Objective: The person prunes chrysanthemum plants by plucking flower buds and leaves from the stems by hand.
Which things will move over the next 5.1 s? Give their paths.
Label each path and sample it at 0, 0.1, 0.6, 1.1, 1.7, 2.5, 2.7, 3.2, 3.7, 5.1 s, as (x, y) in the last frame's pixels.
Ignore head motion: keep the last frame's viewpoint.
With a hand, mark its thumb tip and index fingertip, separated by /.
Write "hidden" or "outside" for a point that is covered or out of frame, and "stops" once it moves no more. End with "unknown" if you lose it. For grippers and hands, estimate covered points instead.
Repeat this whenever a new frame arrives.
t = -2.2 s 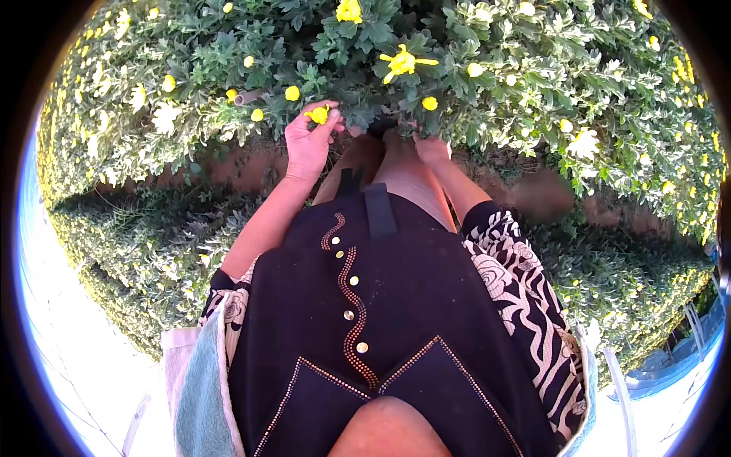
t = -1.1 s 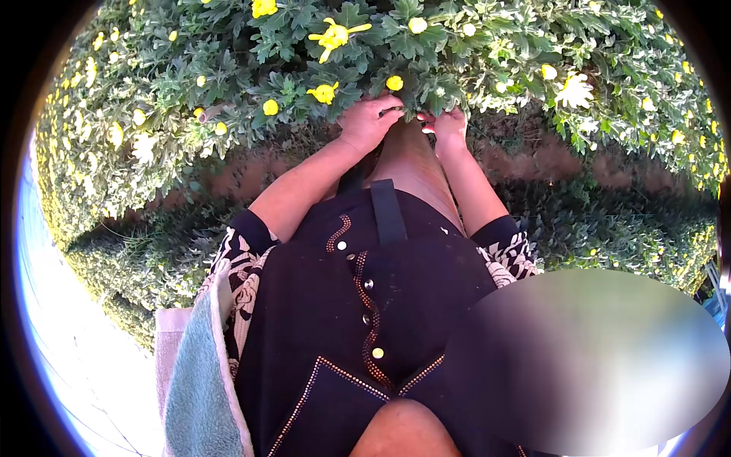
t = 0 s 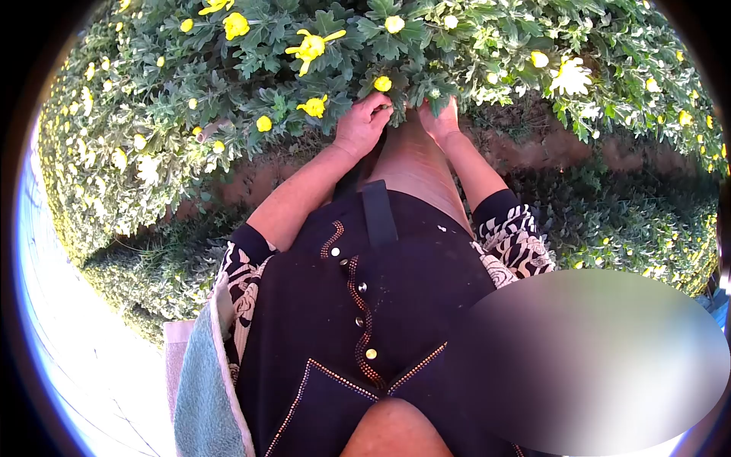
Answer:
left hand: (389, 111)/(386, 105) (385, 110)/(383, 105) (394, 107)/(391, 103) (393, 103)/(388, 98) (388, 97)/(385, 92) (389, 100)/(389, 99) (373, 109)/(366, 110) (470, 101)/(481, 84) (457, 87)/(459, 82) outside
right hand: (412, 99)/(416, 86) (411, 97)/(414, 83) (406, 108)/(410, 97) (414, 87)/(423, 70) (414, 100)/(418, 83) (411, 103)/(406, 93) (418, 94)/(416, 84) (487, 90)/(501, 82) (503, 98)/(499, 99) outside

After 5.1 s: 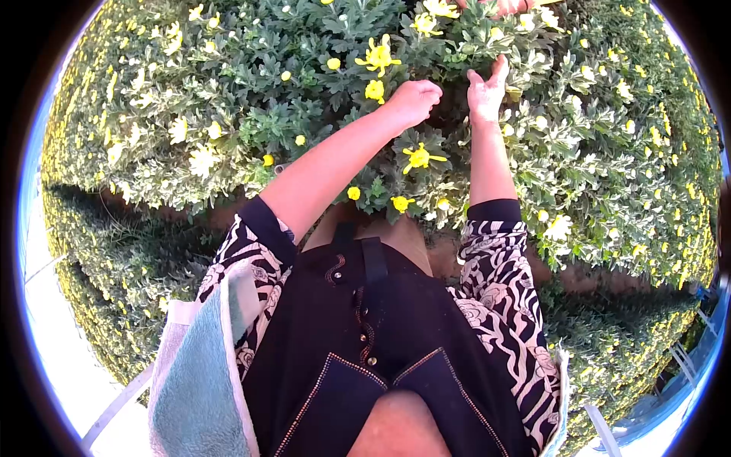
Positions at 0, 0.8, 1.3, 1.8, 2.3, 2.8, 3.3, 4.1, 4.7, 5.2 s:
small green leafy sprig: hidden hidden hidden (410, 69) (421, 80) (362, 183) hidden hidden hidden hidden
left hand: (439, 94)/(442, 94) (439, 99)/(436, 101) (410, 113)/(403, 111) (424, 69)/(427, 63) (437, 80)/(436, 81) (381, 180)/(395, 177) (259, 220)/(262, 209) (349, 209)/(345, 203) (325, 186)/(328, 179) (290, 157)/(292, 151)
right hand: (470, 72)/(501, 56) (470, 103)/(472, 92) (494, 87)/(494, 96) (443, 58)/(460, 50) (444, 84)/(444, 82) (457, 210)/(456, 207) (382, 240)/(384, 228) (387, 178)/(389, 181) (388, 188)/(393, 181) (370, 181)/(367, 166)

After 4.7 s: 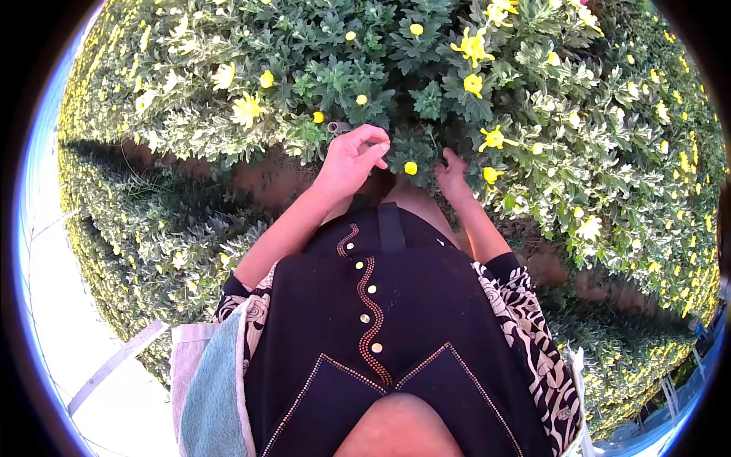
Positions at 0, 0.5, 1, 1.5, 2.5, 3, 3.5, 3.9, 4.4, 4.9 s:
green side shoot with leaves: hidden hidden hidden hidden (374, 74) (443, 76) hidden hidden hidden hidden
left hand: (385, 148)/(388, 142) (352, 114)/(354, 108) (353, 80)/(355, 68) (379, 86)/(375, 82) (348, 79)/(346, 71) (324, 100)/(333, 88) (285, 103)/(292, 99) (317, 109)/(324, 93) (332, 83)/(336, 67) (342, 94)/(345, 81)
right hand: (435, 163)/(440, 157) (430, 150)/(425, 136) (417, 51)/(437, 35) (400, 79)/(402, 74) (361, 80)/(364, 74) (420, 80)/(425, 74) (364, 208)/(378, 198) (368, 114)/(368, 105) (371, 76)/(377, 67) (357, 90)/(360, 75)

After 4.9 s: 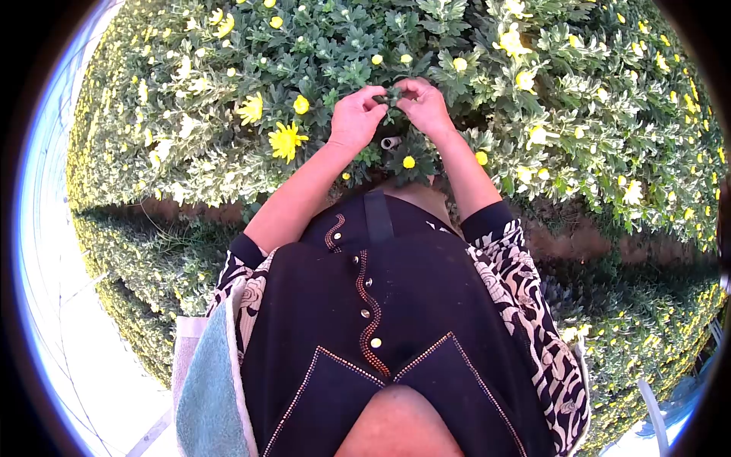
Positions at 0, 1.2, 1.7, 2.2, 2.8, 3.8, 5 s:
left hand: (385, 108)/(384, 94) (383, 117)/(384, 114) (383, 112)/(387, 110) (385, 100)/(387, 99) (380, 115)/(382, 112) (352, 101)/(349, 90) (359, 128)/(362, 114)
right hand: (397, 102)/(397, 86) (405, 104)/(400, 96) (408, 98)/(409, 98) (394, 111)/(398, 108) (437, 147)/(442, 138) (360, 102)/(359, 95) (382, 92)/(387, 89)

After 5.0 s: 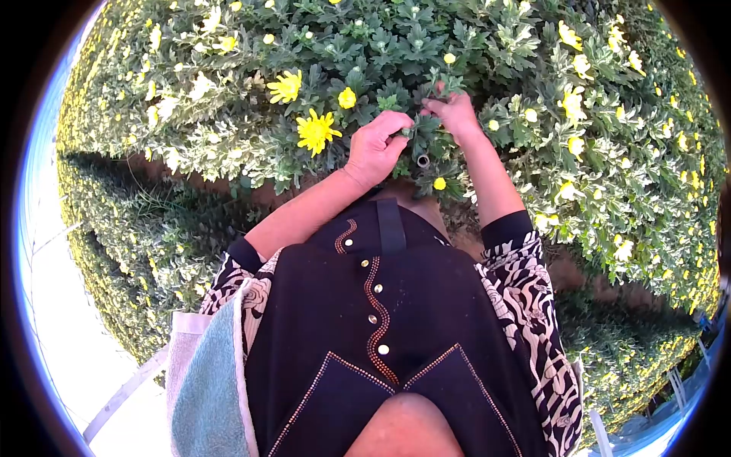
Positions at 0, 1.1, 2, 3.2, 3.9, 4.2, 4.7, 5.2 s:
left hand: (402, 139)/(410, 126) (379, 130)/(381, 120) (367, 173)/(370, 144) (361, 141)/(375, 130) (365, 155)/(368, 143) (363, 147)/(366, 139) (365, 148)/(369, 141) (372, 152)/(374, 145)
right hand: (426, 103)/(431, 102) (426, 81)/(432, 78) (392, 188)/(402, 167) (396, 171)/(397, 159) (376, 158)/(384, 139) (378, 152)/(382, 140) (393, 150)/(396, 147) (378, 156)/(379, 148)

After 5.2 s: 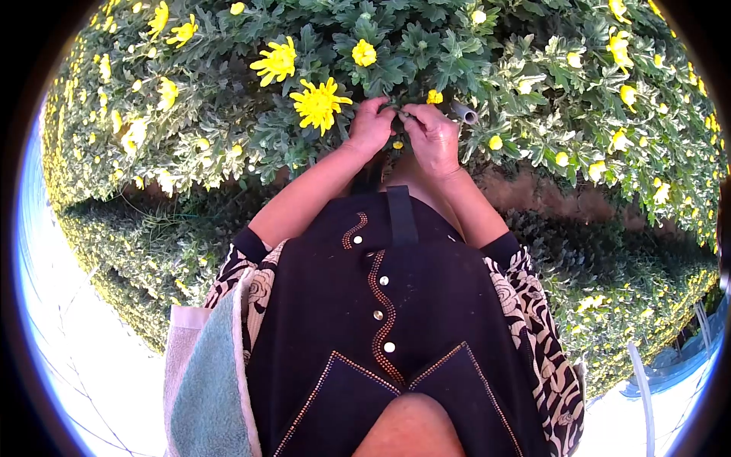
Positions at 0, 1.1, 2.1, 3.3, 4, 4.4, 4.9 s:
large yellow chrysanthemum bloom: (319, 104) (319, 104) (319, 104) (319, 104) (319, 104) (270, 87) (272, 85)
left hand: (394, 111)/(394, 103) (308, 190)/(300, 183) (279, 178)/(278, 178) (257, 151)/(250, 141) (308, 99)/(315, 84) (289, 92)/(281, 79) (284, 90)/(290, 77)
right hand: (407, 117)/(407, 108) (311, 167)/(294, 145) (338, 136)/(332, 122) (335, 158)/(330, 143) (376, 147)/(374, 126) (309, 159)/(302, 120) (346, 105)/(358, 94)

